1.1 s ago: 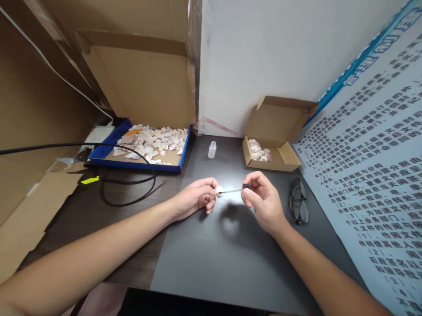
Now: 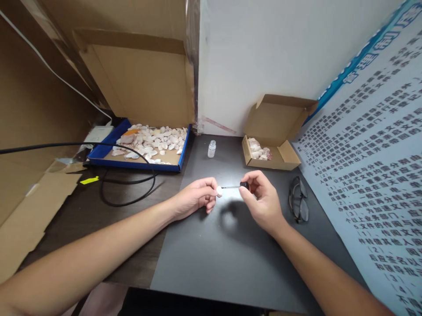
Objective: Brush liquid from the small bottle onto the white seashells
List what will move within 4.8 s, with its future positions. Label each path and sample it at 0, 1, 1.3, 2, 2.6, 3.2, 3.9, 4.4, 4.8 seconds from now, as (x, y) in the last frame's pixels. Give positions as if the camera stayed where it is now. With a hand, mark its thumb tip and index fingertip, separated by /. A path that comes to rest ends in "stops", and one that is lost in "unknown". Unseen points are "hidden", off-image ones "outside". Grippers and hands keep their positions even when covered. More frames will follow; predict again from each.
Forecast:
thin applicator brush with black cap: (235, 187) (236, 188) (237, 189) (234, 191) (230, 193) (230, 194) (244, 188) (237, 195) (236, 195)
right hand: (240, 188)/(243, 185) (240, 188)/(243, 187) (240, 190)/(244, 187) (239, 192)/(241, 189) (233, 188)/(237, 189) (232, 185)/(237, 190) (247, 182)/(254, 187) (242, 188)/(247, 191) (240, 189)/(247, 191)

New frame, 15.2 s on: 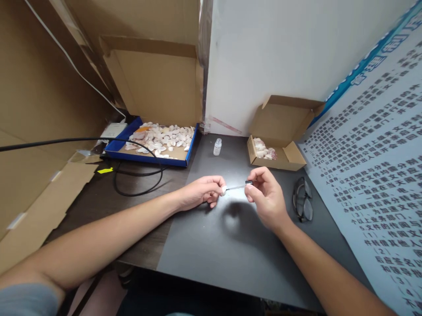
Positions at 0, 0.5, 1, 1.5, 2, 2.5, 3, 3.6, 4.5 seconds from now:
small white seashell: (223, 190) (224, 190) (223, 189) (225, 189) (224, 181) (221, 183) (220, 182) (221, 184) (222, 187)
thin applicator brush with black cap: (241, 186) (241, 186) (239, 187) (242, 188) (238, 177) (241, 180) (238, 182) (242, 182) (242, 183)
right hand: (244, 185)/(250, 183) (246, 185)/(250, 183) (245, 185)/(249, 183) (245, 187)/(249, 184) (241, 173)/(244, 175) (245, 172)/(250, 177) (242, 179)/(252, 181) (244, 180)/(254, 181) (242, 183)/(250, 183)

